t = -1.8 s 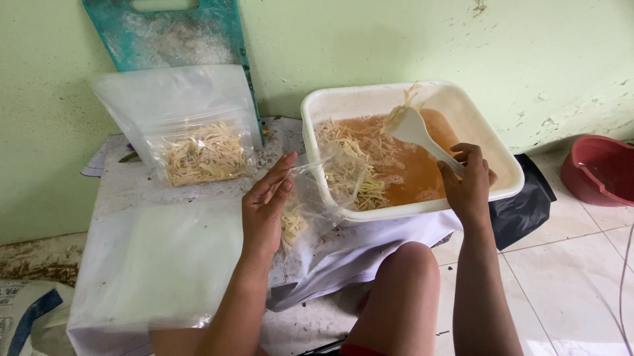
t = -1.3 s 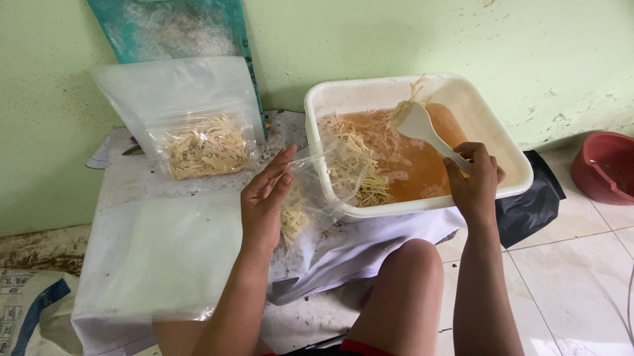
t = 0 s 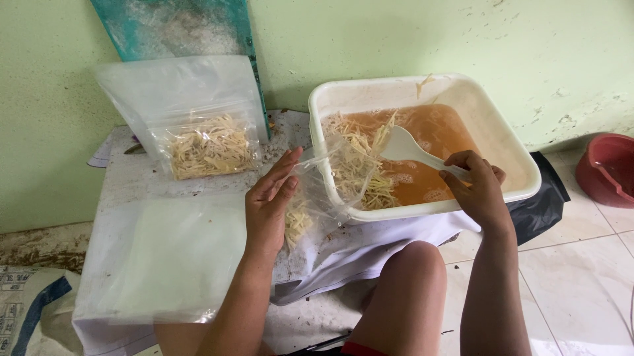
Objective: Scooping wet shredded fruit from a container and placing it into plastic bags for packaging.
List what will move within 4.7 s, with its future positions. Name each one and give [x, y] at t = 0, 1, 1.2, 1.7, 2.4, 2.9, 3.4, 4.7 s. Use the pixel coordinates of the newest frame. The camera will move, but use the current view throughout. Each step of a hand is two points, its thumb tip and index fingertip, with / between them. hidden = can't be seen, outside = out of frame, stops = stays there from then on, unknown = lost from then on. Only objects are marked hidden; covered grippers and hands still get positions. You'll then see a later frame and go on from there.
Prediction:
white plastic spoon: [414, 152] [443, 128] [450, 145] [361, 158] [319, 190] [314, 203] [321, 200] [361, 134]
clear zip bag with shredded fruit: [317, 198] [315, 203] [311, 205] [298, 210] [297, 215] [296, 216] [298, 216] [311, 206]
left hand: [296, 180]/[298, 163] [299, 187]/[299, 173] [298, 187]/[297, 175] [291, 192]/[291, 178] [277, 185]/[280, 173] [282, 182]/[285, 170] [285, 187]/[285, 177] [307, 182]/[298, 146]
right hand: [441, 176]/[444, 163] [488, 152]/[489, 138] [514, 154]/[510, 131] [400, 138]/[394, 134] [340, 185]/[345, 186] [337, 198]/[336, 200] [341, 199]/[349, 197] [414, 144]/[417, 140]

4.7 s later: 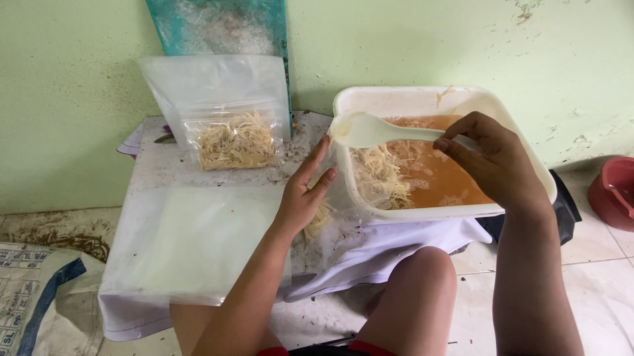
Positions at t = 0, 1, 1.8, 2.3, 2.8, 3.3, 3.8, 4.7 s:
white plastic spoon: [391, 133] [462, 182] [534, 194] [492, 167] [465, 146] [478, 129] [440, 150] [419, 165]
clear zip bag with shredded fruit: [337, 198] [336, 191] [332, 186] [336, 189] stops
left hand: [335, 174]/[329, 140] [356, 133]/[336, 150] [323, 119]/[321, 135] [334, 121]/[333, 135] [338, 119]/[332, 141] [354, 138]/[340, 133] [334, 181]/[337, 160] [266, 241]/[248, 216]
right hand: [443, 145]/[445, 141] [485, 185]/[482, 189] [557, 179]/[560, 185] [514, 160]/[513, 161] [476, 152]/[479, 151] [493, 143]/[495, 140] [464, 166]/[470, 158] [444, 188]/[451, 173]

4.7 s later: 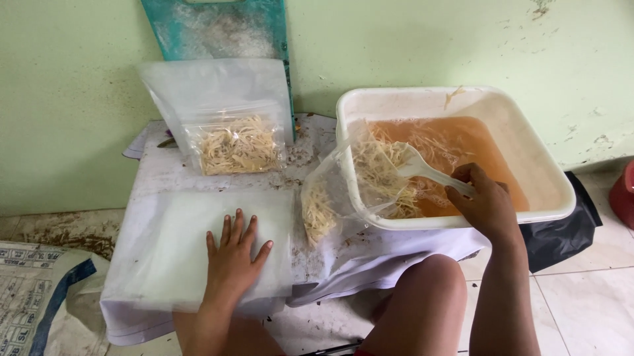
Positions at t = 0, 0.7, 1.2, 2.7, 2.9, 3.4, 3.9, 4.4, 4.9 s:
white plastic spoon: [425, 170] [427, 173] [429, 173] [458, 149] [432, 160] [358, 183] [356, 188] [362, 179] [392, 165]
right hand: [451, 194]/[459, 178] [451, 196]/[457, 181] [454, 196]/[458, 182] [534, 154]/[525, 140] [493, 160]/[486, 147] [392, 183]/[381, 168] [383, 185]/[379, 178] [397, 176]/[397, 171] [441, 162]/[431, 150]

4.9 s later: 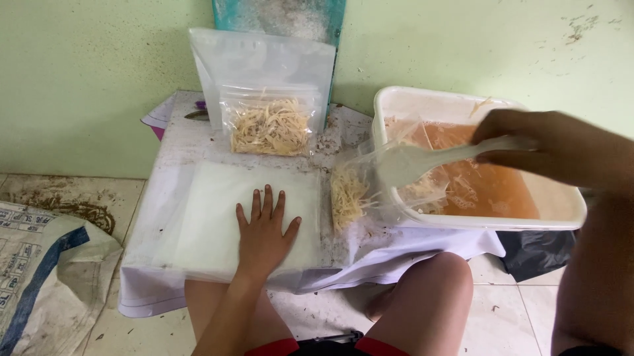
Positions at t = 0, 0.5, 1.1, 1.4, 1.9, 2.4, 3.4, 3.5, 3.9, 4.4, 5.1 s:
white plastic spoon: [436, 159] [551, 194] [524, 208] [497, 178] [493, 147] [519, 135] [490, 158] [488, 158] [491, 153] [490, 152] [465, 168]
left hand: [298, 222]/[279, 194] [335, 205]/[320, 176] [364, 241]/[334, 180] [362, 240]/[339, 179] [362, 240]/[340, 180] [362, 239]/[343, 180] [361, 238]/[342, 179] [362, 238]/[342, 180] stops
right hand: [489, 161]/[477, 150] [604, 190]/[598, 188] [548, 206]/[542, 208] [515, 183]/[512, 182] [509, 155]/[508, 155] [525, 153]/[525, 149] [502, 181]/[514, 175] [502, 181]/[513, 176] [507, 179]/[515, 171] [508, 182]/[515, 171] [495, 191]/[496, 181]

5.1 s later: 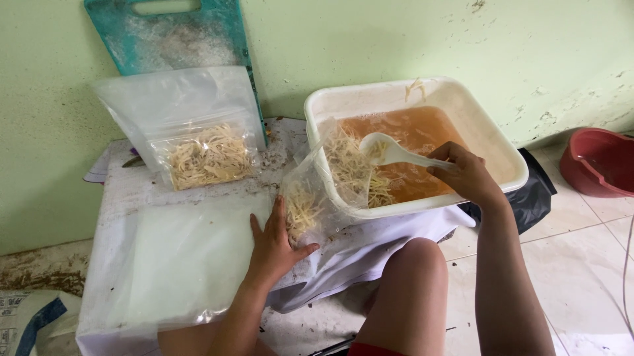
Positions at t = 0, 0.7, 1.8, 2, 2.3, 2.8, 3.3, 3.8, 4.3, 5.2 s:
white plastic spoon: [401, 155] [436, 114] [313, 182] [319, 189] [321, 192] [320, 190] [324, 202] [316, 213] [303, 208] [308, 185]
right hand: [433, 171]/[433, 160] [484, 134]/[481, 123] [342, 174]/[339, 179] [346, 185]/[343, 188] [352, 193]/[345, 187] [348, 186]/[339, 176] [355, 191]/[347, 186] [338, 205]/[327, 196] [332, 202]/[336, 202] [325, 191]/[323, 176]

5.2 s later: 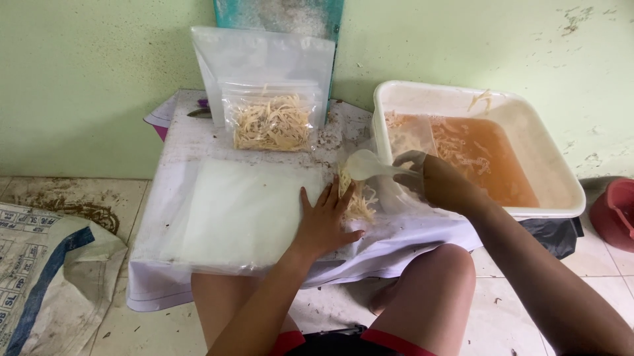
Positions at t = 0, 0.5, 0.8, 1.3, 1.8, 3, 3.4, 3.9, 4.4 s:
white plastic spoon: [379, 168] [386, 174] [398, 178] [421, 182] [399, 173] [390, 205] [372, 189] [388, 194] [379, 168]
clear zip bag with shredded fruit: [381, 182] [379, 182] [387, 188] [389, 189] [373, 193] [379, 188] [376, 191] [372, 185] [365, 180]
left hand: [363, 233]/[353, 182] [334, 184]/[319, 164] [345, 171]/[350, 167] [354, 182]/[349, 173] [334, 169]/[346, 170] [321, 188]/[323, 172] [313, 189]/[307, 173] [311, 186]/[317, 175] [305, 183]/[315, 174]
right hand: [398, 177]/[395, 164] [421, 187]/[411, 172] [440, 196]/[427, 179] [450, 201]/[468, 171] [434, 171]/[428, 176] [428, 204]/[419, 212] [414, 190]/[402, 196] [427, 189]/[423, 193] [420, 173]/[413, 175]

